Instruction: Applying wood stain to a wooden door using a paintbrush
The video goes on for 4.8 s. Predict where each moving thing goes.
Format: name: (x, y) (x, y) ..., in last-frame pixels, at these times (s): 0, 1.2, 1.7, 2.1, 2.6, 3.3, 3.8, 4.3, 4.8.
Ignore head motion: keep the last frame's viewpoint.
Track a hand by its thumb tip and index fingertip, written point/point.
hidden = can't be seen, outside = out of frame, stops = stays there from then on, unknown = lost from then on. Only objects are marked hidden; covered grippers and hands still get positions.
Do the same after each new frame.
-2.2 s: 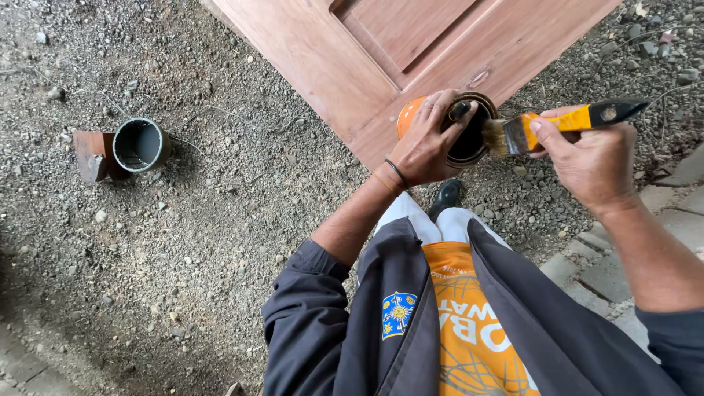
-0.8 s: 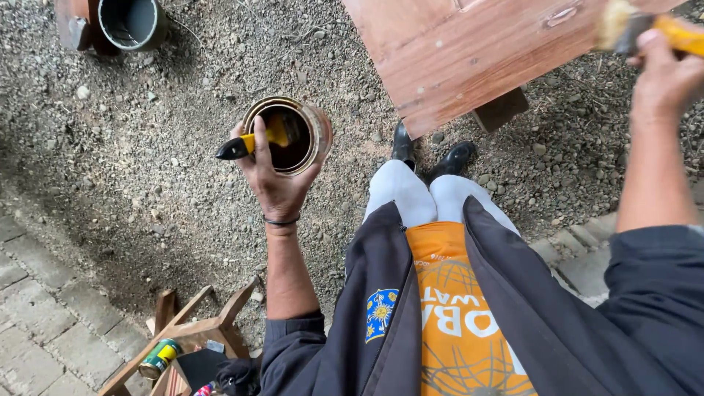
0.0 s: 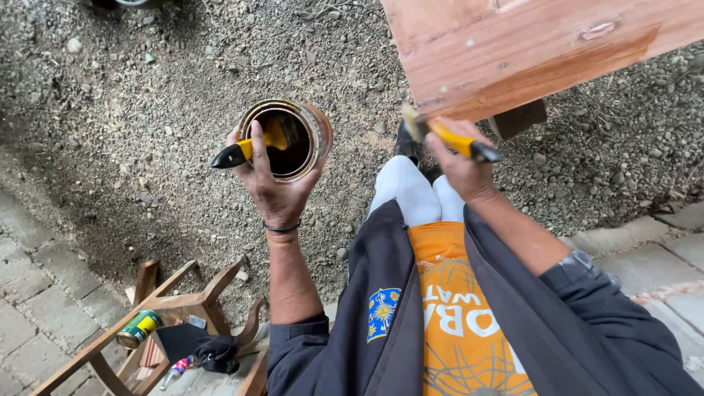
orange can of wood stain: (284, 140) (271, 135) (268, 133) (263, 132) (261, 131) (261, 109) (286, 86) (349, 104) (441, 107)
yellow and black paintbrush: (451, 137) (411, 130) (472, 74) outside (423, 87) (518, 59) (605, 24) outside outside
yellow and black paintbrush: (249, 147) (237, 143) (236, 141) (229, 140) (229, 141) (226, 115) (248, 90) (311, 121) (406, 125)
left hand: (322, 156)/(251, 120) (310, 148)/(239, 115) (309, 150)/(237, 113) (300, 148)/(232, 116) (301, 144)/(230, 112) (299, 125)/(229, 84) (321, 109)/(256, 62) (391, 122)/(310, 92) (475, 123)/(409, 91)
right hand: (428, 137)/(437, 123) (403, 128)/(406, 111) (452, 72)/(468, 63) outside (415, 86)/(413, 73) (510, 49)/(509, 32) (601, 8)/(603, 1) outside outside

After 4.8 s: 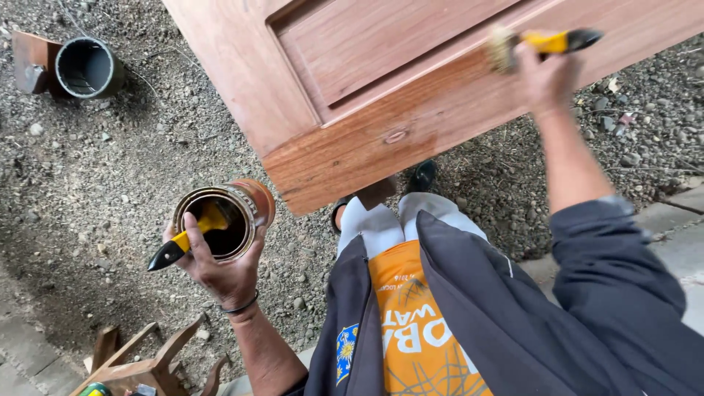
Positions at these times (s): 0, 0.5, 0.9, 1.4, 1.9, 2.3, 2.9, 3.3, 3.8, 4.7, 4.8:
orange can of wood stain: (221, 220) (269, 228) (288, 222) (285, 230) (286, 226) (254, 237) (209, 255) (208, 246) (218, 237) (224, 241) (230, 236)
yellow and black paintbrush: (542, 44) (458, 92) outside outside (430, 98) (610, 10) (378, 158) (450, 127) (557, 69) (407, 144) (389, 154)
yellow and black paintbrush: (185, 239) (234, 249) (255, 245) (251, 254) (254, 250) (222, 259) (179, 276) (176, 265) (183, 254) (190, 254) (197, 248)
left hand: (260, 224)/(186, 215) (301, 232)/(233, 225) (322, 227)/(254, 218) (319, 230)/(249, 227) (324, 230)/(251, 222) (294, 236)/(220, 234) (251, 252)/(178, 252) (248, 247)/(178, 242) (256, 241)/(188, 231) (260, 245)/(194, 234) (269, 245)/(202, 227)
right hand: (527, 46)/(532, 32) (463, 89)/(454, 80) outside outside (420, 100)/(425, 89) (596, 0)/outside (363, 160)/(358, 143) (435, 123)/(437, 109) (551, 68)/(547, 53) (399, 143)/(390, 127) (376, 160)/(371, 140)

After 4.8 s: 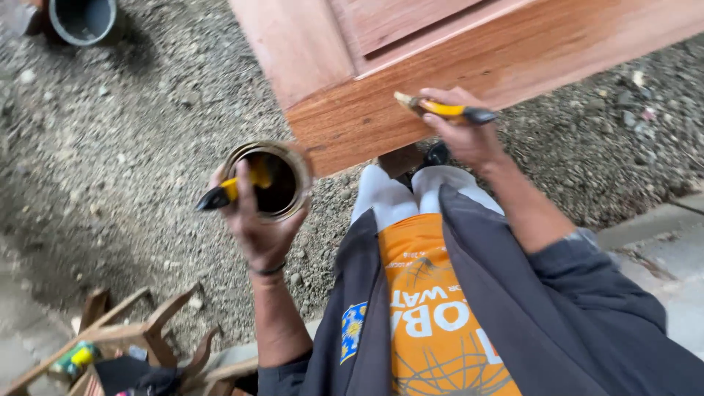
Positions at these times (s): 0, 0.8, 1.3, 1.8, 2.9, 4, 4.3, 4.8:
orange can of wood stain: (267, 180) (330, 154) (337, 144) (346, 151) (315, 155) (375, 139) (414, 126) (447, 115)
yellow and black paintbrush: (442, 109) (375, 190) (372, 177) (415, 175) (567, 108) outside (599, 71) outside
yellow and black paintbrush: (232, 189) (319, 149) (334, 139) (337, 140) (281, 155) (340, 142) (378, 129) (416, 119)
left hand: (306, 196)/(240, 165) (361, 180)/(331, 137) (368, 179)/(349, 130) (390, 178)/(352, 129) (343, 181)/(300, 130) (405, 162)/(352, 115) (441, 152)/(392, 102) (474, 143)/(427, 89)
right hand: (426, 115)/(424, 91) (390, 180)/(345, 193) (381, 167)/(372, 166) (403, 197)/(388, 190) (540, 99)/(560, 99) outside (583, 80)/(589, 50) outside

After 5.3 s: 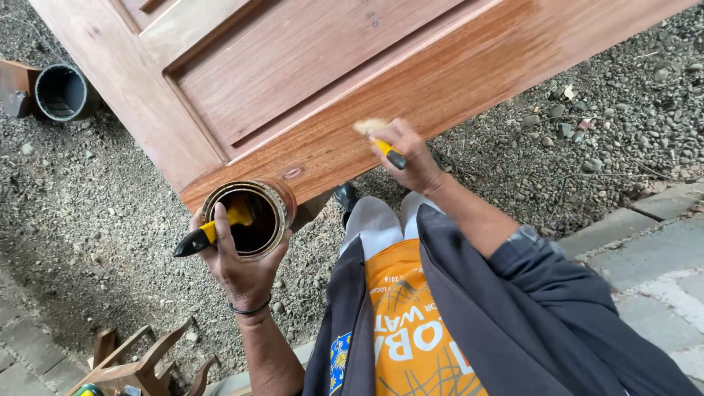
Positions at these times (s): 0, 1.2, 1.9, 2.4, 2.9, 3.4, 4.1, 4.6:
orange can of wood stain: (249, 219) (290, 212) (232, 278) (314, 229) (441, 159) (432, 122) (396, 96) (426, 67)
yellow and black paintbrush: (382, 145) (636, 50) (359, 216) (659, 50) (552, 101) outside outside outside
yellow and black paintbrush: (210, 231) (254, 225) (199, 295) (279, 247) (406, 172) (396, 129) (359, 100) (390, 65)
left hand: (286, 229)/(216, 201) (332, 227)/(263, 200) (271, 283)/(203, 273) (350, 238)/(285, 220) (469, 178)/(419, 141) (466, 147)/(410, 98) (431, 125)/(375, 69) (447, 105)/(418, 30)
right hand: (373, 147)/(369, 136) (615, 45)/(628, 33) (348, 219)/(343, 208) (637, 45)/(657, 33) (548, 96)/(547, 81) outside outside outside

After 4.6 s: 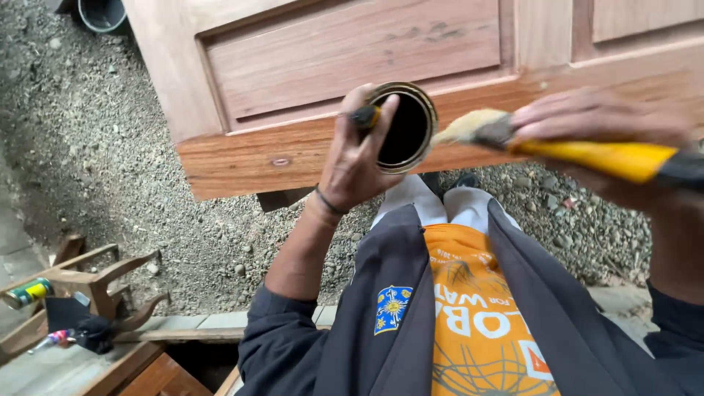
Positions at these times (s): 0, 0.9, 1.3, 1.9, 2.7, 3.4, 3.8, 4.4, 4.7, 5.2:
orange can of wood stain: (396, 128) (426, 123) (406, 113) (353, 131) (372, 117) (415, 95) (439, 92) (437, 104) (423, 114) (413, 119)
yellow and black paintbrush: (572, 150) (513, 141) (580, 128) (597, 102) (604, 91) outside (653, 92) outside outside outside
yellow and black paintbrush: (368, 116) (407, 111) (376, 105) (322, 129) (340, 113) (381, 86) (407, 82) (406, 100) (393, 114) (382, 120)
left hand: (408, 162)/(394, 100) (447, 156)/(434, 99) (427, 148)/(399, 88) (384, 161)/(341, 105) (401, 146)/(360, 87) (433, 131)/(401, 65) (455, 130)/(428, 59) (466, 136)/(423, 78) (454, 143)/(409, 93) (444, 144)/(399, 95)
right hand: (550, 162)/(526, 134) (503, 155)/(471, 153) (544, 125)/(561, 120) (601, 100)/(612, 88) (579, 80)/(593, 73) outside (634, 81)/(641, 73) outside outside outside

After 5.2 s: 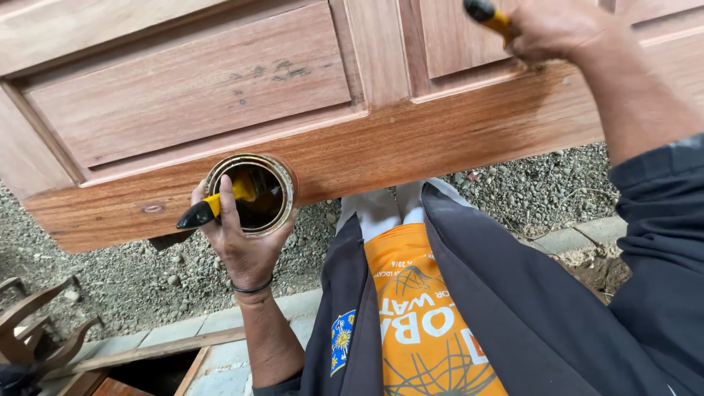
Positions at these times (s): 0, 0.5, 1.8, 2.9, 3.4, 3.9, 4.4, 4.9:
orange can of wood stain: (250, 195) (243, 205) (234, 210) (243, 199) (262, 210) (240, 230) (133, 212) (88, 229)
yellow and black paintbrush: (500, 24) (478, 50) (438, 46) (519, 41) (499, 39) (473, 49) (354, 71) (315, 92)
yellow and black paintbrush: (213, 204) (208, 216) (198, 223) (205, 211) (226, 225) (202, 248) (97, 221) (51, 241)
left hand: (291, 208)/(225, 179) (286, 216)/(216, 192) (280, 220)/(205, 199) (288, 211)/(214, 185) (308, 219)/(235, 198) (286, 234)/(208, 221) (183, 222)/(100, 200) (140, 237)/(53, 217)
right hand: (514, 52)/(516, 58) (500, 65)/(501, 65) (422, 57)/(428, 54) (507, 59)/(517, 52) (485, 64)/(485, 52) (461, 73)/(456, 63) (348, 94)/(368, 89) (314, 113)/(324, 106)

